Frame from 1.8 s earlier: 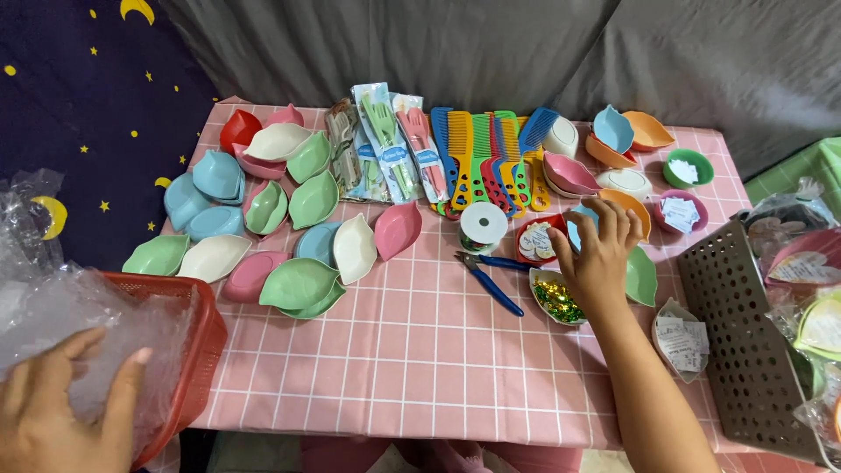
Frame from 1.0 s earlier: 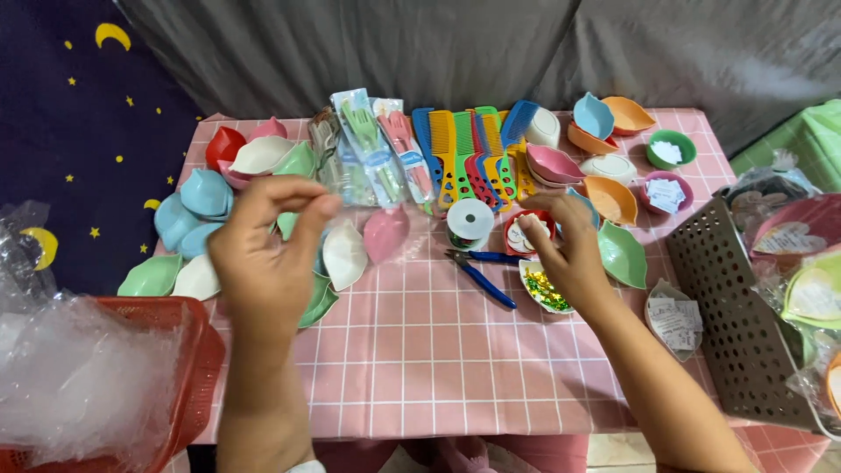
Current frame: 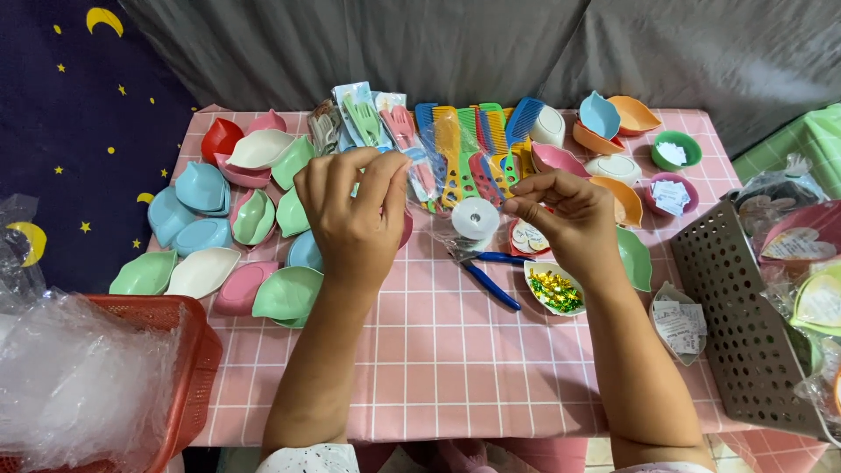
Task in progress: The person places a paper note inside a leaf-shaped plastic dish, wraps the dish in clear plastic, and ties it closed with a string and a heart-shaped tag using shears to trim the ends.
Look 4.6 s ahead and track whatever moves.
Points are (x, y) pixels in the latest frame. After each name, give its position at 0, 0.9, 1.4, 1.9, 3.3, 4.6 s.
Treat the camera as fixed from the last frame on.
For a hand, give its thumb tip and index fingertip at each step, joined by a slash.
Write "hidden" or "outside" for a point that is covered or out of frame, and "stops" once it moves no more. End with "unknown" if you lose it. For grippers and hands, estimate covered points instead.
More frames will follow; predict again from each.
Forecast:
clear plastic bag: (449, 191) (447, 192) (421, 209) (400, 221) (461, 283) (451, 279)
blue leaf-shaped dish: (599, 114) (599, 114) (599, 114) (599, 114) (596, 142) (494, 231)
left hand: (405, 155)/(404, 160) (396, 160)/(407, 162) (359, 149)/(370, 149) (379, 172)/(376, 156) (477, 230)/(485, 240) (475, 225)/(478, 220)
right hand: (504, 207)/(512, 191) (501, 210)/(505, 194) (620, 166)/(622, 155) (622, 158)/(615, 158) (636, 131)/(643, 123) (516, 196)/(515, 188)

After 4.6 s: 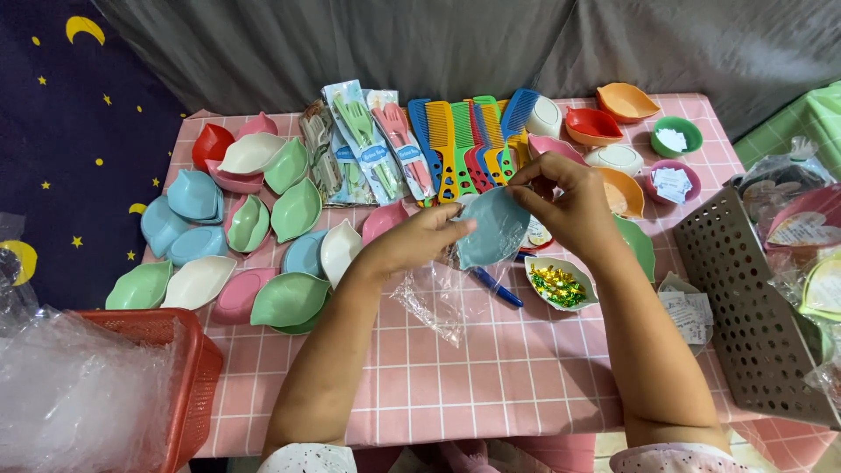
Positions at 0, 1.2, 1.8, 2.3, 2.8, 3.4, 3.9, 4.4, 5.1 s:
heart-shaped paper tag: (536, 233) (536, 233) (552, 193) (587, 173) (588, 177) (578, 149) (576, 155) (570, 156) (522, 190)
left hand: (472, 223)/(475, 217) (459, 205)/(470, 198) (456, 209)/(466, 201) (448, 213)/(456, 210) (459, 210)/(456, 201) (463, 207)/(464, 199) (465, 207)/(469, 200) (465, 207)/(466, 199) (452, 210)/(465, 211)
right hand: (512, 191)/(512, 183) (529, 235)/(546, 211) (561, 205)/(549, 158) (587, 171)/(581, 157) (589, 176)/(584, 160) (590, 159)/(603, 162) (601, 163)/(596, 176) (594, 165)/(594, 176) (543, 191)/(542, 172)

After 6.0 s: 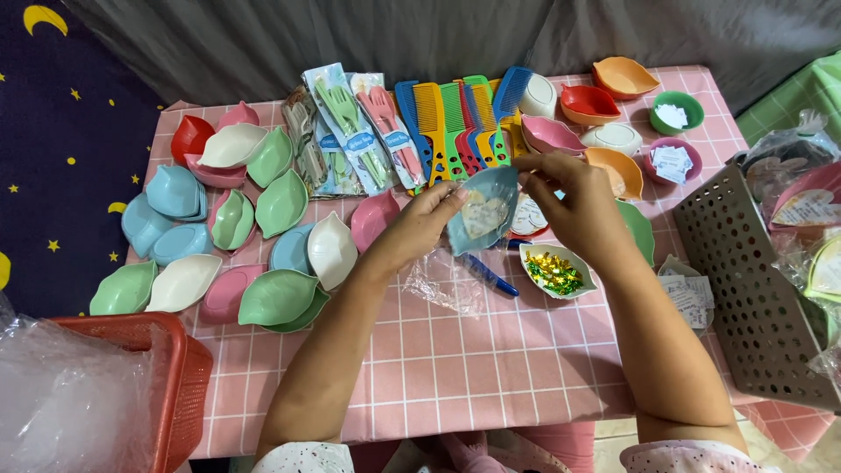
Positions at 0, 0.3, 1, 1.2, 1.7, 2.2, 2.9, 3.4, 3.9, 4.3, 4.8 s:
clear plastic bag: (460, 252) (460, 257) (464, 257) (467, 241) (465, 242) (473, 241) (485, 254) (481, 257) (483, 251) (477, 253) (486, 256)
blue leaf-shaped dish: (482, 210) (469, 239) (467, 264) (466, 249) (462, 253) (471, 254) (481, 267) (476, 269) (475, 263) (470, 266) (480, 265)
heart-shaped paper tag: (482, 214) (471, 243) (466, 266) (463, 251) (457, 260) (465, 259) (472, 275) (464, 278) (465, 274) (462, 278) (475, 273)
left hand: (456, 194)/(470, 192) (463, 197)/(478, 196) (470, 196)/(490, 192) (455, 182)/(481, 172) (458, 184)/(485, 176) (469, 191)/(491, 186) (499, 227)/(510, 226) (499, 226)/(509, 226) (495, 212)/(501, 219) (489, 211)/(495, 225) (505, 222)/(513, 233)
right hand: (525, 176)/(513, 164) (505, 193)/(492, 190) (491, 225)/(481, 198) (509, 206)/(507, 174) (499, 225)/(487, 188) (496, 212)/(495, 190) (511, 210)/(499, 206) (506, 210)/(493, 218) (512, 203)/(505, 189) (512, 222)/(507, 213) (505, 217)/(503, 211)

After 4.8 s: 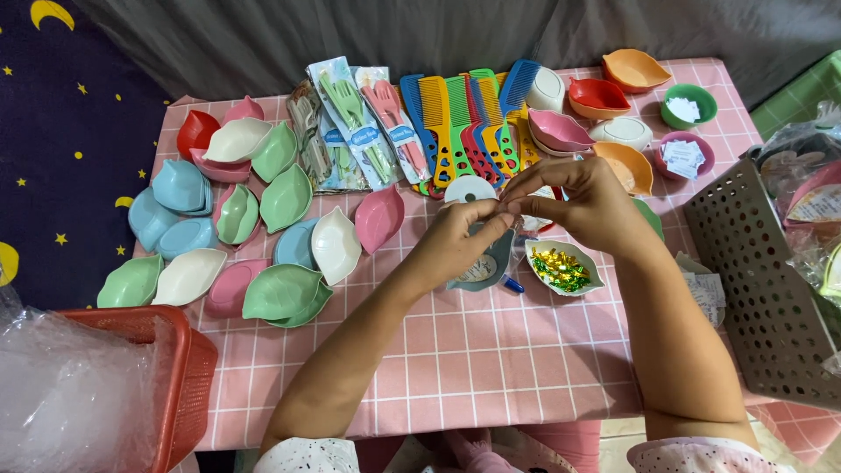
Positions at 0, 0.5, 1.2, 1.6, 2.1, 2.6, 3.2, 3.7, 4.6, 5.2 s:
clear plastic bag: (489, 251) (491, 244) (487, 231) (495, 222) (492, 220) (490, 212) (461, 267) (468, 288) (458, 294) (453, 280)
blue leaf-shaped dish: (482, 260) (483, 252) (477, 259) (488, 238) (486, 232) (485, 234) (457, 282) (464, 302) (452, 307) (451, 291)
heart-shaped paper tag: (477, 268) (479, 260) hidden hidden hidden hidden (454, 294) (458, 309) (443, 314) (445, 298)
left hand: (508, 217)/(516, 229) (497, 206)/(505, 217) (512, 220)/(497, 218) (517, 220)/(494, 220) (506, 221)/(489, 216) (504, 225)/(488, 191) (475, 265)/(472, 245) (470, 264)/(482, 263) (472, 266)/(479, 258) (451, 250)/(459, 253)
right hand: (508, 212)/(506, 205) (514, 215)/(511, 208) (497, 205)/(497, 197) (501, 205)/(498, 193) (505, 199)/(495, 194) (508, 189)/(498, 186) (509, 219)/(494, 210) (471, 245)/(471, 247) (469, 244)/(461, 256) (465, 258)/(466, 244)

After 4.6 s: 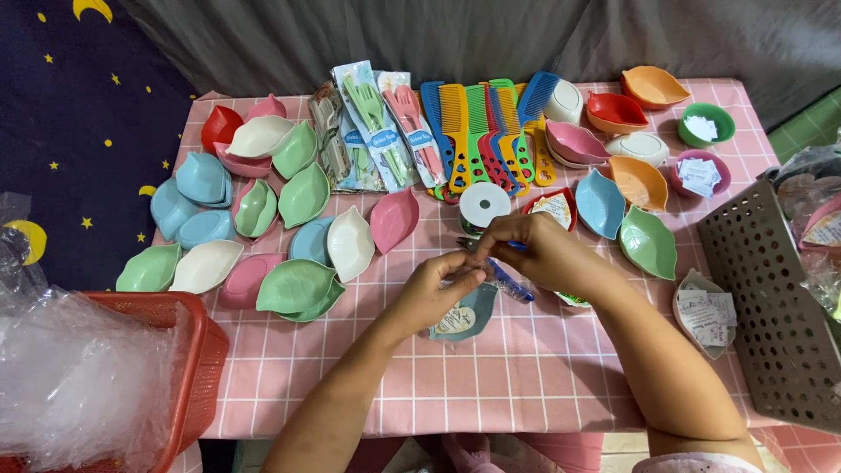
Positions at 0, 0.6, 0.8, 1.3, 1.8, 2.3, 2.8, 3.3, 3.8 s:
clear plastic bag: (470, 300) (467, 286) (470, 280) (470, 305) (468, 303) (467, 306) (459, 298) (459, 292) (462, 298)
blue leaf-shaped dish: (464, 313) (464, 296) (467, 292) (468, 317) (465, 313) (463, 320) (455, 311) (454, 304) (460, 309)
heart-shaped paper tag: (455, 319) (458, 303) (461, 300) (464, 322) (460, 320) (454, 325) (445, 319) (449, 312) (456, 319)
left hand: (486, 273)/(492, 266) (466, 256)/(473, 259) (478, 273)/(474, 255) (491, 283)/(486, 271) (475, 264)/(485, 265) (487, 275)/(495, 274) (467, 259)/(475, 261) (459, 250)/(468, 263) (477, 263)/(489, 260)
right hand: (484, 251)/(476, 263) (480, 265)/(481, 251) (487, 252)/(488, 255) (483, 262)/(487, 265) (493, 263)/(495, 251) (479, 262)/(467, 260) (479, 249)/(475, 260) (480, 257)/(475, 255) (477, 258)/(469, 257)

